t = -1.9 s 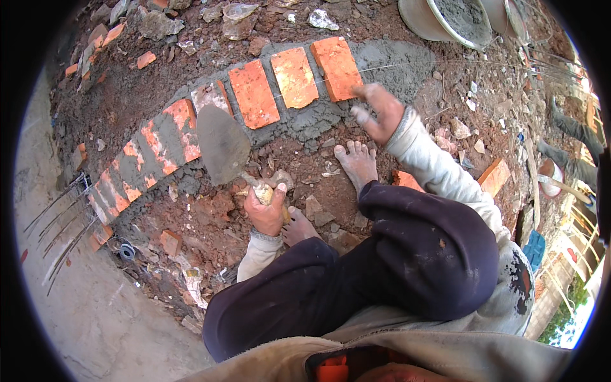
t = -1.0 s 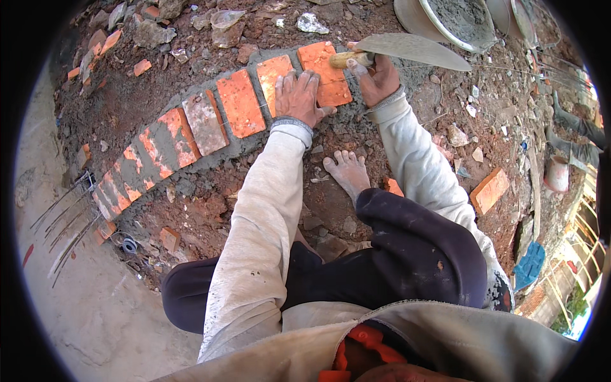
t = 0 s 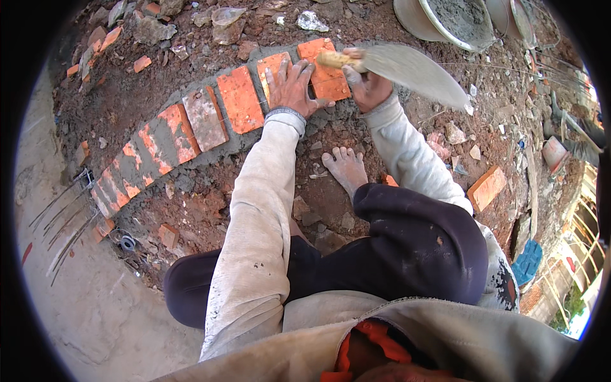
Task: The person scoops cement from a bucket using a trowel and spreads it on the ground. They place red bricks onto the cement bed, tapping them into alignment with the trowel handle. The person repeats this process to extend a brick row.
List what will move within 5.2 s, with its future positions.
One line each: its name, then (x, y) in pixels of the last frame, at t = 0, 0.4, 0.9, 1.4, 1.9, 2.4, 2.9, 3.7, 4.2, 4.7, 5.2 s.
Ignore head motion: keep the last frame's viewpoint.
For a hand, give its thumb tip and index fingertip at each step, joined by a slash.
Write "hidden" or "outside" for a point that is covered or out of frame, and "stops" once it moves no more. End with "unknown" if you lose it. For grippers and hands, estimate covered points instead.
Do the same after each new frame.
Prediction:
steel trowel with wooden handle: (396, 67) (401, 73) (423, 93) (421, 77) (413, 84) (411, 67) (425, 97) (448, 154) (462, 167) outside outside
right hand: (348, 67)/(353, 53) (350, 69)/(356, 56) (364, 85)/(370, 70) (360, 73)/(365, 61) (355, 85)/(364, 68) (355, 67)/(365, 54) (372, 85)/(375, 72) (369, 163)/(368, 153) (437, 194)/(449, 179) (412, 15)/(409, 10) outside

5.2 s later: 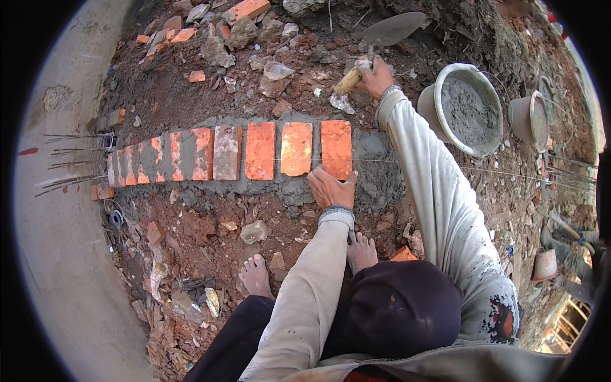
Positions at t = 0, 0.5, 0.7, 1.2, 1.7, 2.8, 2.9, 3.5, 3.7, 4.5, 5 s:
steel trowel with wooden handle: (384, 36) (370, 53) (373, 53) (391, 103) (398, 72) (343, 51) (343, 52) (331, 89) (350, 94) (423, 223) (434, 212)
left hand: (354, 173)/(322, 169) (352, 174)/(325, 168) (352, 174)/(326, 167) (353, 176)/(329, 167) (314, 180)/(297, 183) (315, 170)/(290, 167) (313, 172)/(289, 169) (313, 175)/(293, 172) (311, 176)/(292, 173) (349, 186)/(344, 181) (404, 244)/(403, 228)
right hand: (358, 63)/(360, 61) (352, 79)/(354, 79) (355, 78)/(356, 77) (370, 128)/(367, 117) (373, 99)/(370, 92) (328, 80)/(330, 78) (327, 80)/(329, 79) (316, 125)/(316, 110) (328, 130)/(328, 115) (422, 258)/(429, 246) (452, 270)/(453, 268)

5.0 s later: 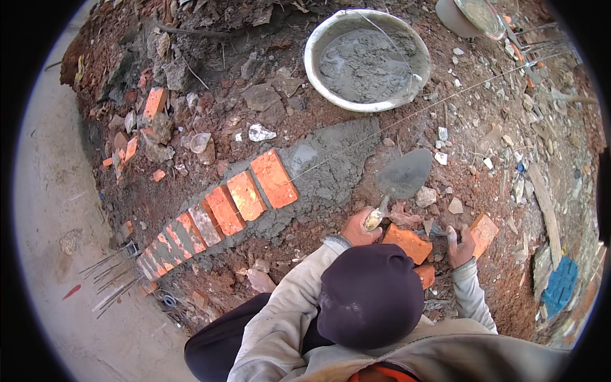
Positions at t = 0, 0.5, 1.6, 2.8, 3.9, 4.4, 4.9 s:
steel trowel with wooden handle: (400, 180) (416, 140) (389, 74) (415, 78) (410, 84) (420, 79) (418, 82)
left hand: (382, 228)/(377, 212) (385, 183)/(388, 169) (343, 101)/(310, 78) (353, 98)/(315, 81) (344, 108)/(312, 97) (290, 166)/(270, 152) (289, 162)/(266, 151)
right hand: (449, 229)/(451, 225) (419, 191)/(423, 176) (399, 83)/(398, 79) (425, 86)/(427, 79) (420, 90)/(421, 89) (427, 85)/(425, 87) (428, 86)/(428, 91)

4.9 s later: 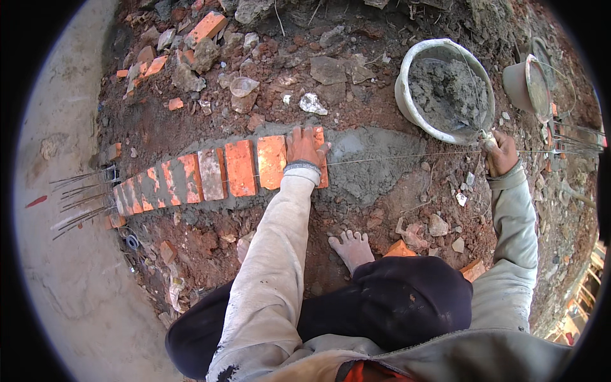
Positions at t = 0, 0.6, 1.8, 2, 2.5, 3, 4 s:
steel trowel with wooden handle: (479, 129) (483, 128) (390, 136) (384, 141) (375, 172) (409, 169) (369, 158)
left hand: (327, 144)/(308, 123) (311, 181)/(306, 127) (306, 142)/(299, 124) (307, 140)/(303, 122) (341, 123)/(333, 119) (380, 114)/(374, 115) (347, 125)/(336, 127)
right hand: (486, 137)/(483, 140) (490, 143)/(488, 146) (419, 169)/(417, 148) (411, 176)/(413, 164) (408, 198)/(411, 187) (414, 189)/(408, 192) (382, 187)/(390, 182)

